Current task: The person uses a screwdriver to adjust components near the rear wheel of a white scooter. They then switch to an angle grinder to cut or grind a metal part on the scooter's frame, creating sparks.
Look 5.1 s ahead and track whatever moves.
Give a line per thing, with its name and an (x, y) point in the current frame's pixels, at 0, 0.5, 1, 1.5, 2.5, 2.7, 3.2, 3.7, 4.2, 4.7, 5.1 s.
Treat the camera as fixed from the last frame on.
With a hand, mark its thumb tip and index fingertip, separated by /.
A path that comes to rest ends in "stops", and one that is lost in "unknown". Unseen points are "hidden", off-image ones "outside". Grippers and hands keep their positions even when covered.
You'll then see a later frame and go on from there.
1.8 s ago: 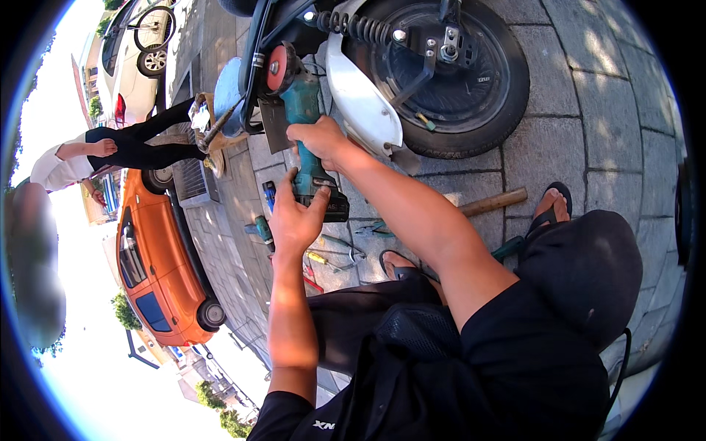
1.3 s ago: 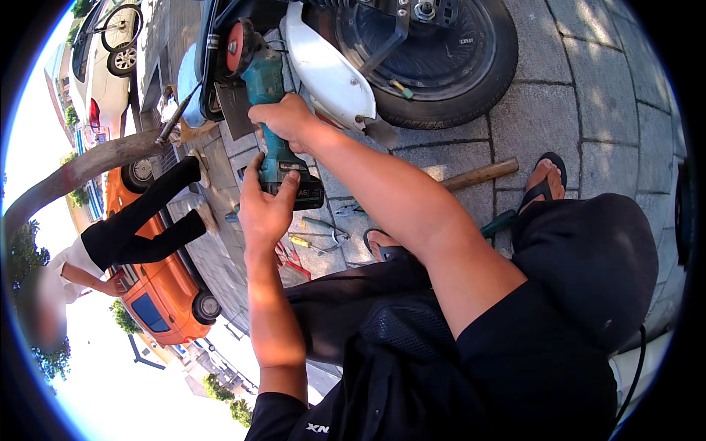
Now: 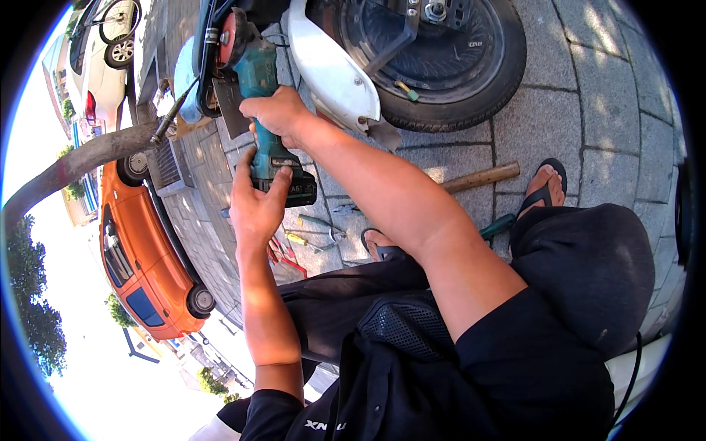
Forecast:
teal cordless angle grinder: (264, 110) (266, 109) (263, 109) (259, 111) (255, 114) (255, 115) (258, 112) (262, 115) (276, 127) (272, 124) (270, 111)
left hand: (284, 171)/(253, 152) (286, 172)/(253, 152) (279, 174)/(246, 154) (271, 179)/(242, 162) (265, 179)/(236, 163) (265, 181)/(236, 164) (268, 178)/(243, 159) (273, 184)/(250, 165) (298, 203)/(277, 174) (296, 198)/(273, 172) (292, 181)/(265, 161)
right hand: (244, 111)/(249, 109) (246, 112)/(253, 109) (242, 114)/(248, 112) (239, 114)/(244, 116) (236, 116)/(240, 119) (235, 116)/(239, 118) (239, 113)/(243, 116) (242, 118)/(246, 121) (255, 131)/(262, 136) (253, 131)/(261, 133) (250, 115)/(255, 119)

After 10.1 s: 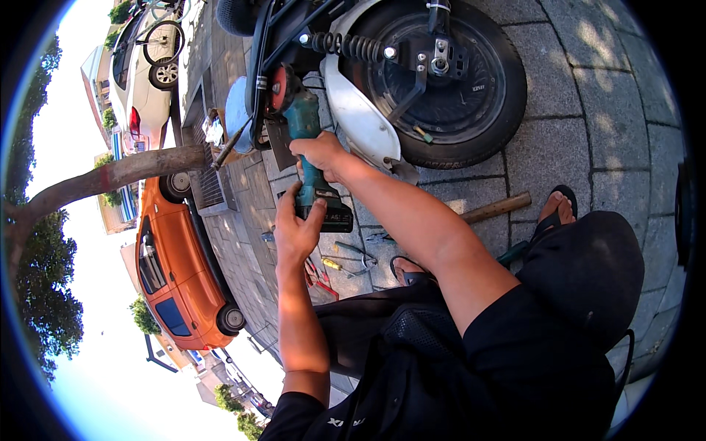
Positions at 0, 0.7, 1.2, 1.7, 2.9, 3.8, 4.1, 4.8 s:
teal cordless angle grinder: (308, 144) (308, 152) (319, 133) (327, 125) (310, 116) (600, 89) (590, 102) (589, 111)
left hand: (320, 203)/(301, 185) (324, 220)/(301, 196) (333, 207)/(307, 180) (332, 198)/(319, 168) (316, 212)/(306, 168) (231, 142)/(230, 139) (219, 141)/(224, 141) (217, 149)/(225, 143)
right hand: (292, 150)/(296, 152) (290, 155)/(295, 154) (295, 126)/(301, 127) (303, 109)/(310, 116) (276, 115)/(280, 112) (596, 81)/(611, 85) (587, 108)/(600, 106) (580, 107)/(587, 104)

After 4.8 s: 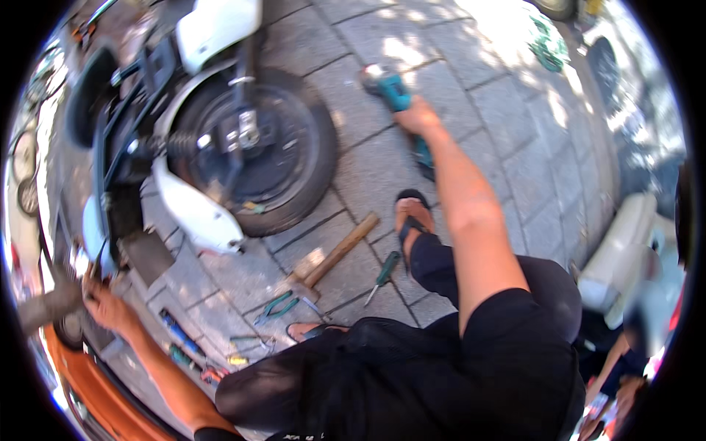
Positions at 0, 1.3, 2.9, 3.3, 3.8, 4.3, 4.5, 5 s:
green-handled pliers: (275, 308) (275, 308) (267, 311) (269, 313) (187, 284) (132, 213) (133, 207) (128, 207)
slim metal socket wrench: (97, 265) (93, 335) (236, 306) stops
left hand: (84, 281)/(89, 273) (114, 341)/(109, 332) (224, 330)/(215, 320) (215, 318)/(206, 304) (141, 304)/(132, 294) (101, 233)/(101, 238) stops
right hand: (397, 116)/(404, 110) (418, 123)/(437, 114) (290, 322)/(277, 306) (290, 324)/(287, 313) (197, 301)/(195, 293) (144, 232)/(141, 231) (143, 228)/(142, 230) (149, 226)/(153, 228)

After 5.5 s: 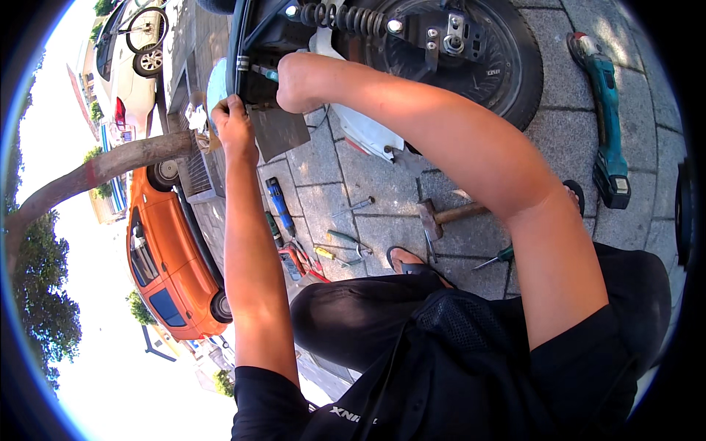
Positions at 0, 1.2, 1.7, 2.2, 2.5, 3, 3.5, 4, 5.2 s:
green-handled pliers: (271, 74) (272, 76) (279, 69) (275, 67) (271, 74) (273, 77) (275, 70) (270, 82) (382, 207)
left hand: (233, 96)/(235, 101) (234, 96)/(236, 100) (234, 96)/(237, 99) (234, 97)/(238, 100) (233, 96)/(237, 102) (234, 98)/(236, 101) (233, 97)/(236, 102) (232, 97)/(236, 101) (225, 80)/(228, 99)
right hand: (298, 96)/(309, 98) (308, 93)/(309, 95) (317, 90)/(303, 66) (307, 91)/(301, 73) (306, 89)/(303, 80) (303, 92)/(308, 95) (299, 90)/(297, 89) (304, 116)/(299, 93) (414, 238)/(410, 228)

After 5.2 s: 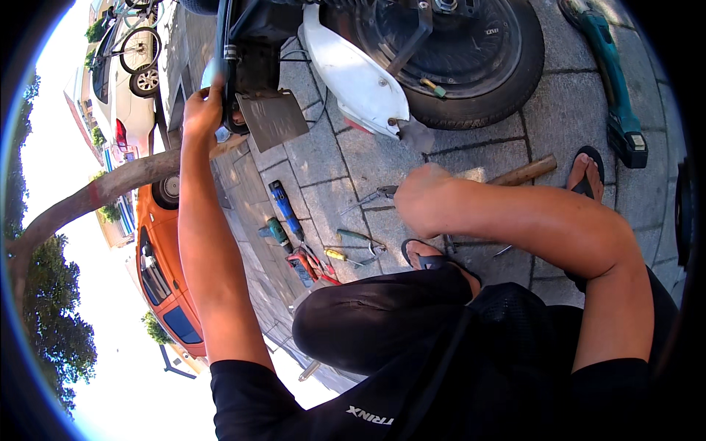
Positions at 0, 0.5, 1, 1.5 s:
green-handled pliers: (393, 193) (406, 188) (415, 185) (416, 176)
right hand: (430, 223)/(425, 214) (437, 215)/(435, 208) (445, 210)/(440, 203) (447, 202)/(441, 197)

